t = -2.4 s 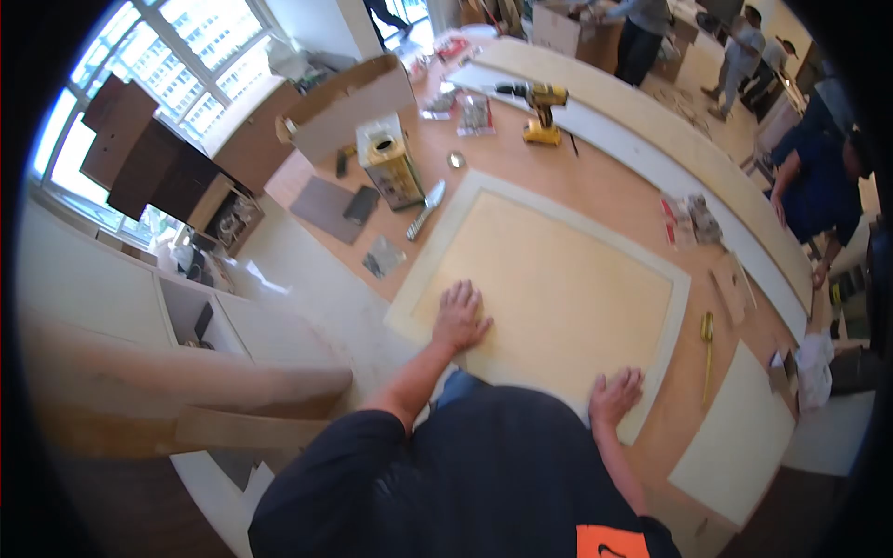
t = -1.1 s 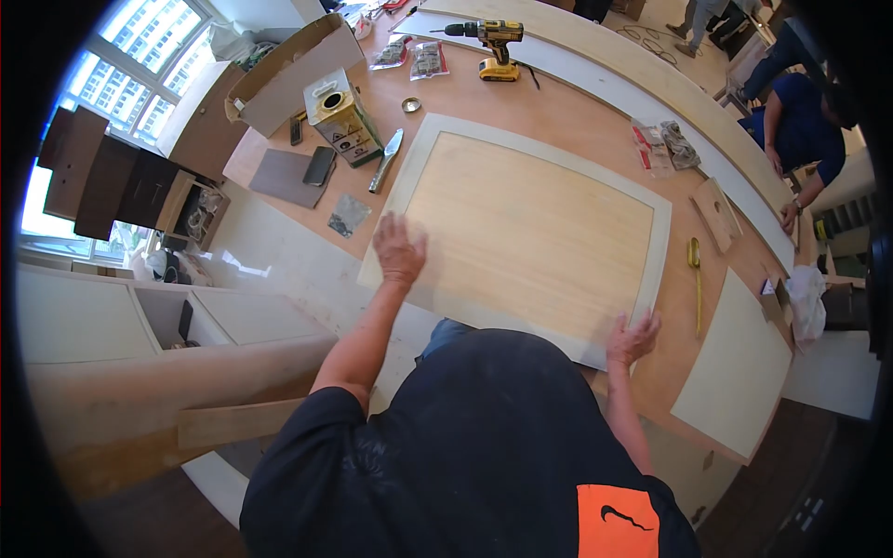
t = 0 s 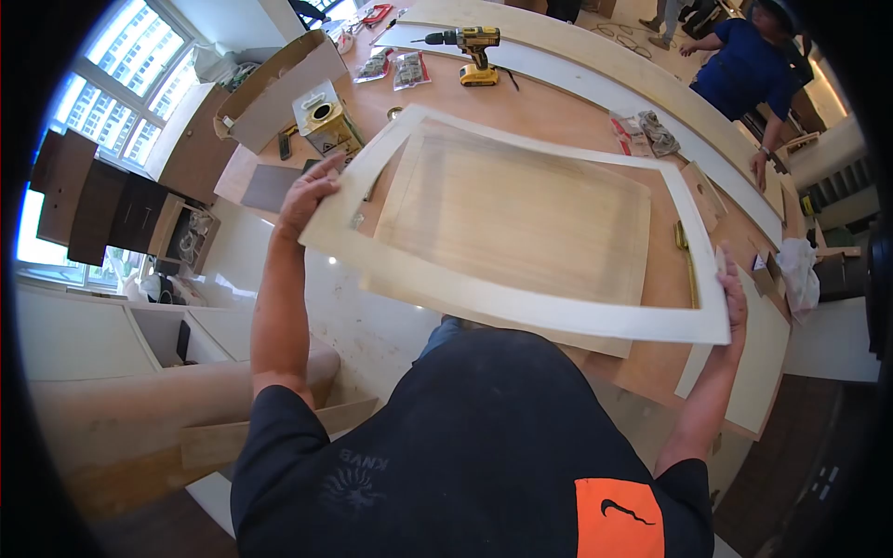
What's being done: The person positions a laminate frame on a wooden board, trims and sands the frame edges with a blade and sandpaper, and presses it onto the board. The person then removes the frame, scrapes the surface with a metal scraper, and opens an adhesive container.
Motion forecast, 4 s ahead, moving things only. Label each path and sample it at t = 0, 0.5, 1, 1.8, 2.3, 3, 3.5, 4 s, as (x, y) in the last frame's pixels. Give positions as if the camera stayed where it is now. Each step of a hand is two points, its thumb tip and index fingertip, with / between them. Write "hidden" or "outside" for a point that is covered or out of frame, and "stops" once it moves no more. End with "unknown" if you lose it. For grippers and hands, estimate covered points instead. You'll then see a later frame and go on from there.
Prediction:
white laminate frame: (523, 223) (561, 166) (663, 257) (709, 343) (687, 321) (695, 323) stops
left hand: (334, 187)/(346, 163) (287, 120)/(344, 100) (531, 165)/(545, 150) (699, 221)/(705, 205) (453, 255)/(452, 240) (369, 277)/(364, 272) (346, 252)/(344, 249) (299, 180)/(290, 177)
right hand: (720, 274)/(720, 245) (793, 272)/(782, 254) (752, 414)/(756, 396) (674, 472)/(674, 468) (659, 441)/(655, 451) (616, 325)/(633, 334) (595, 352)/(613, 363) (561, 346)/(587, 349)

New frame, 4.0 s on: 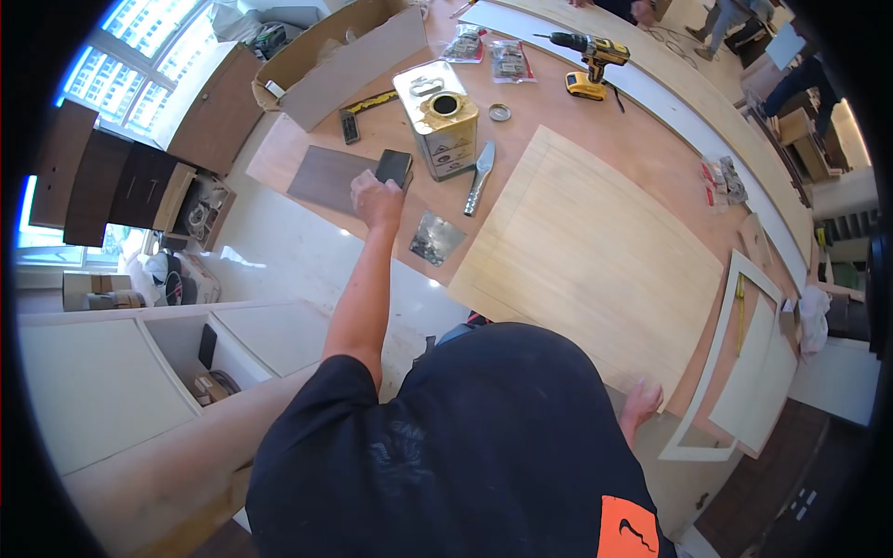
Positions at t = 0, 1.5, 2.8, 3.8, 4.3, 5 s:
square metal scraper: (435, 239) (443, 240) (540, 303) (689, 300) stops
dark sanding block: (392, 170) (395, 149) stops
left hand: (389, 182)/(375, 177) (436, 239)/(432, 235) (545, 278)/(556, 287) (708, 285)/(706, 291) stops
right hand: (642, 382)/(661, 385) (612, 377)/(635, 369) (716, 363)/(722, 364) (786, 332)/(796, 337) (790, 318)/(792, 321) (787, 315)/(801, 311)

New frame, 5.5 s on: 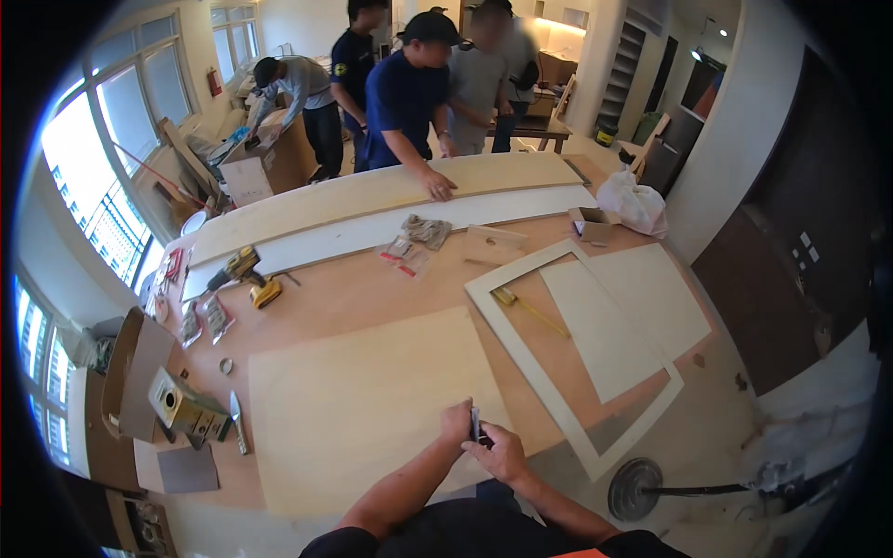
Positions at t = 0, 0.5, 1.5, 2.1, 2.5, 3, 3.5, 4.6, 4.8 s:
square metal scraper: (476, 424) (367, 502) (243, 520) (199, 523) (181, 498) (185, 490) (170, 487) (162, 492) (155, 509)
rectangular adhesive tin: (188, 407) (188, 407) (188, 407) (190, 399) (199, 394) (192, 398) (186, 424) (198, 443) (200, 444)
left hand: (466, 399)/(471, 410) (347, 495)/(366, 493) (236, 519)/(244, 516) (189, 521)/(194, 517) (171, 495)/(177, 492) (174, 482)/(179, 482) (163, 482)/(166, 481) (154, 488)/(157, 485) (146, 505)/(149, 500)
right hand: (467, 443)/(474, 427) (380, 493)/(382, 496) (246, 476)/(254, 445) (164, 429)/(172, 397) (172, 429)/(189, 393) (167, 432)/(178, 389) (172, 443)/(149, 405) (186, 469)/(176, 418) (187, 469)/(178, 412)

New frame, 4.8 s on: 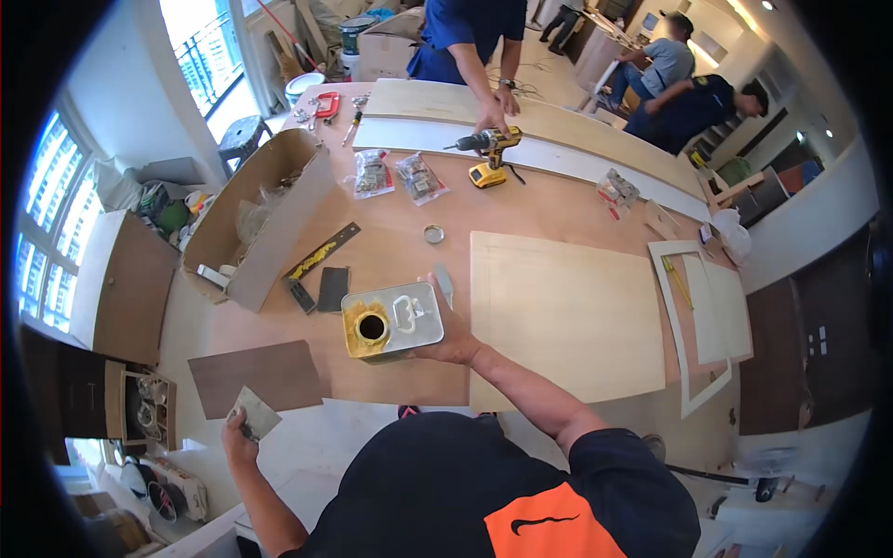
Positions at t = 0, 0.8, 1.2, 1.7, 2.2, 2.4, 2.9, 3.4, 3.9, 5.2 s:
square metal scraper: (254, 414) (308, 389) (307, 409) (311, 410) (309, 414) (297, 406) (287, 392) (286, 385) (274, 389) (309, 389)
rectangular adhesive tin: (393, 322) (400, 340) (360, 343) (356, 360) (350, 361) (345, 365) (342, 368) (340, 367) (335, 366) (347, 349)
brown laminate sheet: (255, 378) (317, 378) (304, 392) stops
left hand: (241, 408)/(245, 400) (300, 374)/(301, 372) (295, 399)/(297, 398) (303, 397)/(304, 397) (302, 409)/(304, 405) (293, 405)/(286, 398) (275, 391)/(277, 386) (272, 380)/(276, 379) (260, 383)/(264, 381) (297, 379)/(297, 380)
right hand: (411, 357)/(436, 276) (406, 383)/(447, 315) (388, 368)/(395, 290) (390, 373)/(362, 302) (388, 375)/(349, 308) (382, 376)/(339, 312) (379, 377)/(333, 316) (380, 377)/(333, 317) (375, 373)/(324, 316) (378, 366)/(356, 292)

